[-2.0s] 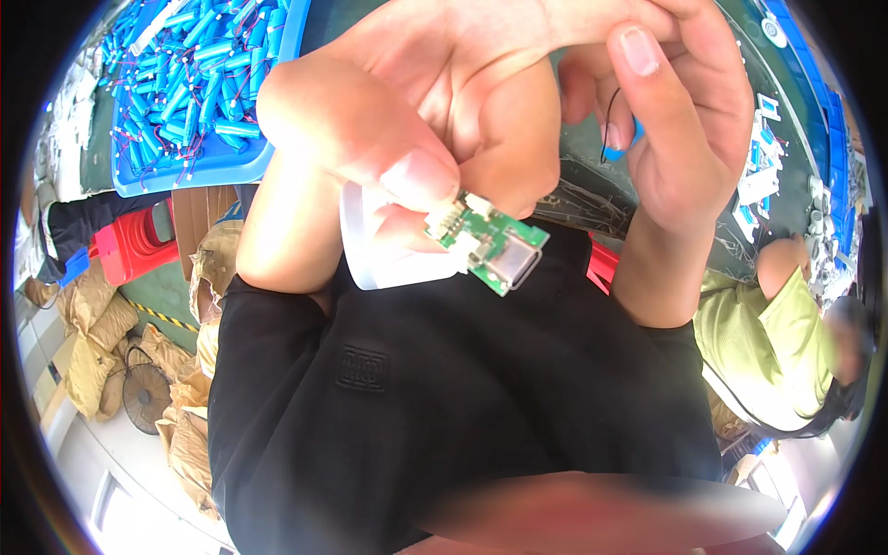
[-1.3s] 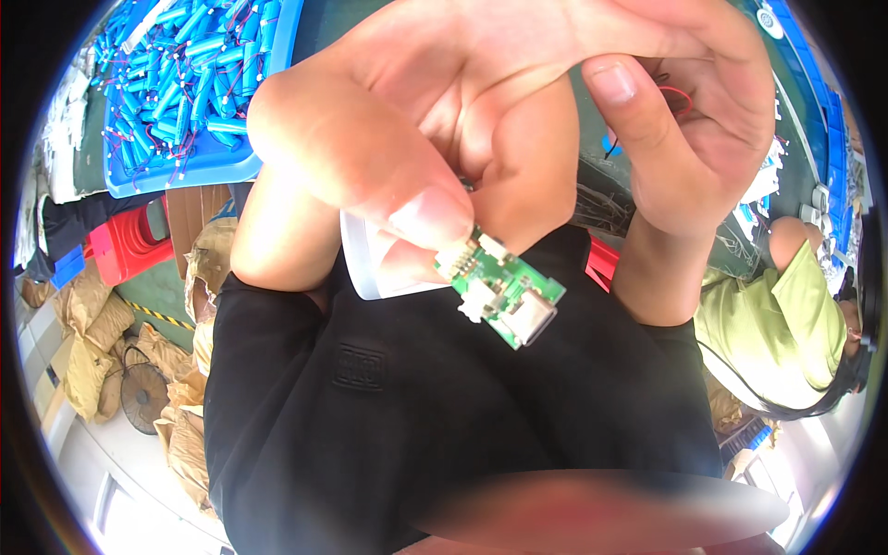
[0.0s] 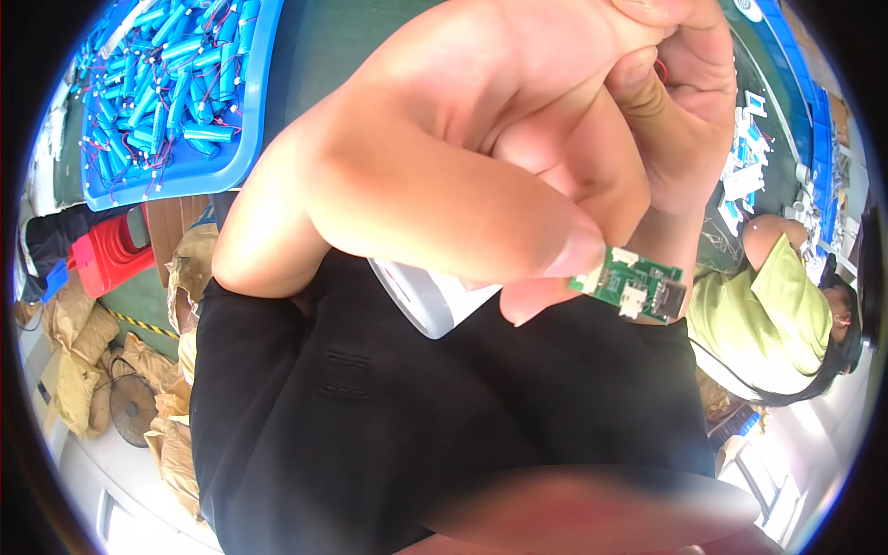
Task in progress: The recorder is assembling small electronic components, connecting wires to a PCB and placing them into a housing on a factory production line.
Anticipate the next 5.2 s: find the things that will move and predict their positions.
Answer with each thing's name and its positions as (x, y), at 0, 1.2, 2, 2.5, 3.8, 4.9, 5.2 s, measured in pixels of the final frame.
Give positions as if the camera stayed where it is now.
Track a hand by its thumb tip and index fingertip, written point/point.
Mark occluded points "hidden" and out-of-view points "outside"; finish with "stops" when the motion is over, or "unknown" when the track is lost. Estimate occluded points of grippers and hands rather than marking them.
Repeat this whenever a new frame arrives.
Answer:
green circuit board with USB port: (630, 284) (641, 92) (542, 53) (576, 85) (538, 122) (528, 163) (536, 168)
white cylindrical housing with grey rim: (433, 294) (546, 165) (466, 170) (475, 189) (447, 237) (440, 252) (440, 254)
blue battery with wire leads: hidden hidden (591, 87) (588, 77) (602, 97) (615, 124) (614, 125)
right hand: (622, 67)/(628, 4) outside outside outside outside (705, 74)/(696, 48) (707, 78)/(703, 52)

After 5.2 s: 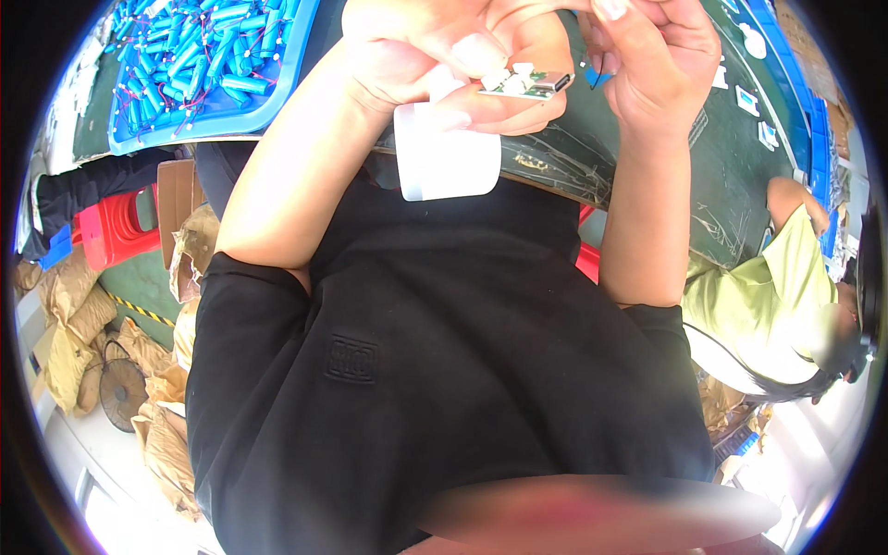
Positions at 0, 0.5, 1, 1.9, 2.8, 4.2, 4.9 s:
green circuit board with USB port: (527, 83) (533, 88) (499, 73) (467, 93) (487, 158) (506, 112) (506, 108)
white cylindrical housing with grey rim: (448, 154) (451, 152) (442, 161) (417, 136) (400, 164) (434, 129) (435, 123)
blue battery with wire leads: (597, 78) (596, 77) (564, 58) hidden hidden hidden hidden
left hand: (528, 31)/(650, 28) (529, 37)/(648, 32) (448, 32)/(611, 51) (388, 90)/(613, 57) (409, 137)/(609, 92) (514, 38)/(507, 116) (514, 37)/(521, 100)
right hand: (668, 32)/(661, 13) (672, 32)/(668, 16) (597, 51)/(608, 42) (546, 52)/(533, 0) (566, 74)/(552, 16) (551, 78)/(541, 23) (546, 74)/(536, 19)

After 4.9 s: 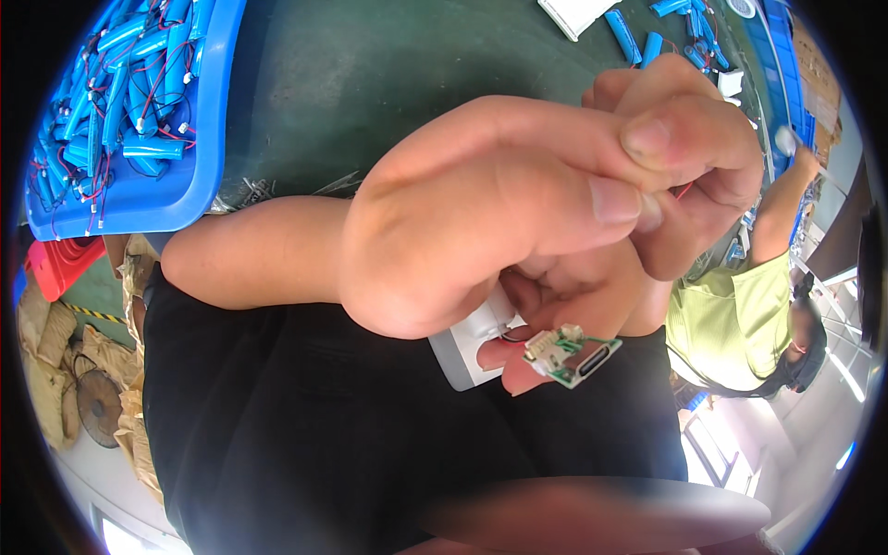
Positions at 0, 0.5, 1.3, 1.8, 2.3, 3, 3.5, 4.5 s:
green circuit board with USB port: (570, 355) (572, 406) (620, 398) (616, 420) (609, 435) (602, 426) (555, 439) (708, 93)
white cylindrical housing with grey rim: (469, 347) (465, 362) (462, 387) (457, 396) (456, 404) (455, 401) (450, 387) (591, 95)
left hand: (606, 199)/(583, 309) (569, 154)/(584, 242) (524, 230)/(596, 259) (506, 335)/(618, 302) (541, 361)/(673, 290) (537, 323)/(696, 200) (626, 251)/(731, 145) (744, 79)/(802, 76)

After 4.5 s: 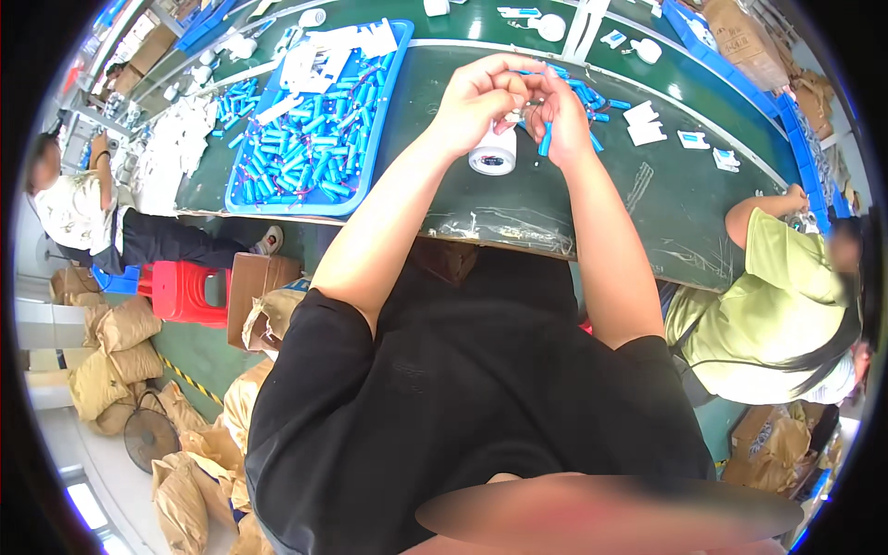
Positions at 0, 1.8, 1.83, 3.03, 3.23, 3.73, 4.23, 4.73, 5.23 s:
green circuit board with USB port: (515, 117) hidden hidden hidden hidden hidden (534, 92) (546, 88) (533, 93)
white cylindrical housing with grey rim: (493, 150) (414, 212) (414, 212) hidden hidden (505, 146) (520, 140) (536, 134) (521, 152)
blue battery with wire leads: (545, 139) (533, 148) (535, 149) hidden hidden (584, 140) (598, 149) (578, 146) (575, 145)
left hand: (518, 100)/(541, 70) (348, 326)/(431, 262) (346, 324)/(434, 255) (451, 391)/(471, 380) (487, 393)/(511, 385) (517, 115)/(496, 111) (524, 119)/(526, 107) (535, 120)/(537, 107) (530, 93)/(531, 102)
right hand: (550, 72)/(513, 85) (507, 84)/(504, 94) (508, 84)/(506, 94) (514, 97)/(517, 103) (523, 83)/(523, 90) (571, 93)/(567, 104) (548, 98)/(545, 89) (551, 93)/(547, 81) (542, 102)/(542, 89)

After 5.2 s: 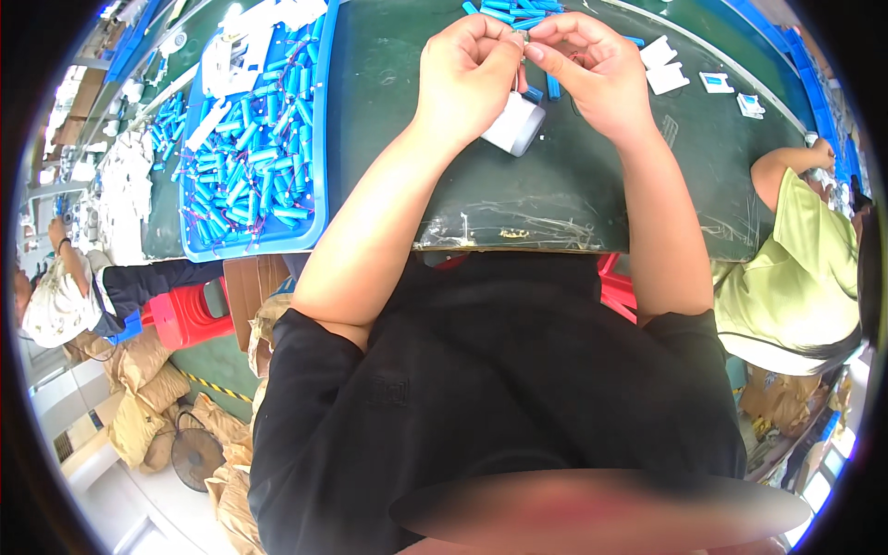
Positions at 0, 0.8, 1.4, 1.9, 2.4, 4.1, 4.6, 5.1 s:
green circuit board with USB port: (522, 40) (541, 50) (524, 46) (535, 52) (512, 38) hidden (523, 41) (524, 49)
white cylindrical housing with grey rim: (515, 123) (528, 131) (515, 133) (520, 126) (514, 118) (496, 96) (523, 122) (524, 130)
blue battery with wire leads: (585, 109) (584, 112) (589, 93) hidden hidden (602, 89) (602, 89) hidden
thin metal hand tool: hidden hidden hidden hidden hidden hidden (553, 27) (542, 56)
left hand: (517, 42)/(520, 54) (537, 41)/(535, 52) (508, 32)/(513, 43) (527, 36)/(526, 49) (513, 25)/(511, 38) (485, 13)/(491, 20) (511, 18)/(532, 28) (510, 28)/(538, 40)
right hand: (535, 51)/(533, 32) (549, 59)/(549, 48) (538, 59)/(535, 45) (539, 52)/(540, 43) (552, 39)/(550, 26) unknown

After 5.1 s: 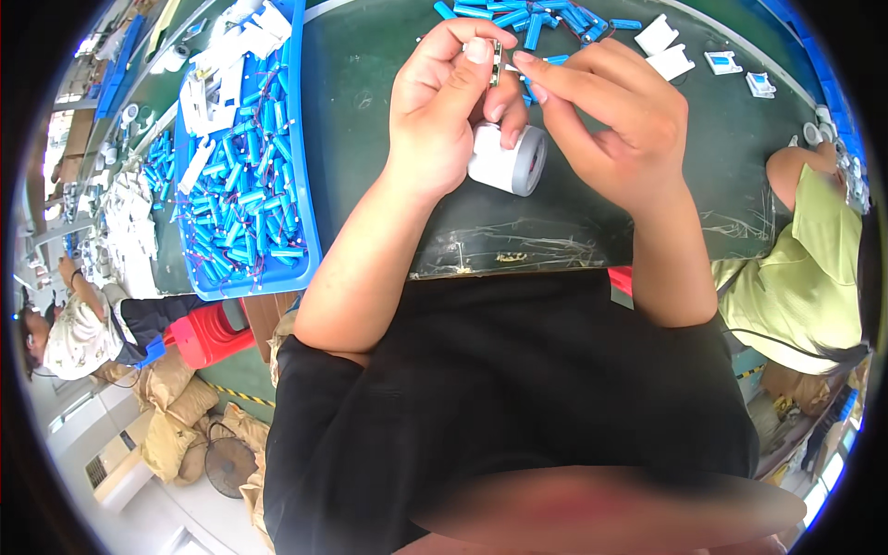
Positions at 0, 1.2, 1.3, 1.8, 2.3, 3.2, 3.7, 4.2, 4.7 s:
green circuit board with USB port: (497, 62) (501, 69) (499, 71) (495, 67) (495, 72) (499, 75) (507, 84) (504, 81) (514, 80)
white cylindrical housing with grey rim: (506, 158) (516, 188) (514, 188) (519, 183) (515, 164) (517, 145) (519, 149) (519, 148) (526, 152)
thin metal hand tool: (518, 71) (520, 71) (517, 71) (514, 72) (511, 73) (528, 87) (533, 93) (530, 90) (530, 73)
left hand: (477, 41)/(513, 48) (478, 49)/(514, 58) (483, 51)/(513, 60) (473, 46)/(509, 55) (478, 47)/(497, 46) (483, 44)/(489, 56) (494, 46)/(494, 59) (489, 44)/(492, 58) (506, 50)/(506, 64)
right hand: (555, 83)/(518, 56) (557, 88)/(524, 58) (552, 87)/(518, 60) (542, 89)/(513, 61) (545, 89)/(502, 58) (561, 96)/(506, 65) (555, 101)/(503, 65) (554, 101)/(499, 65) (545, 96)/(514, 51)

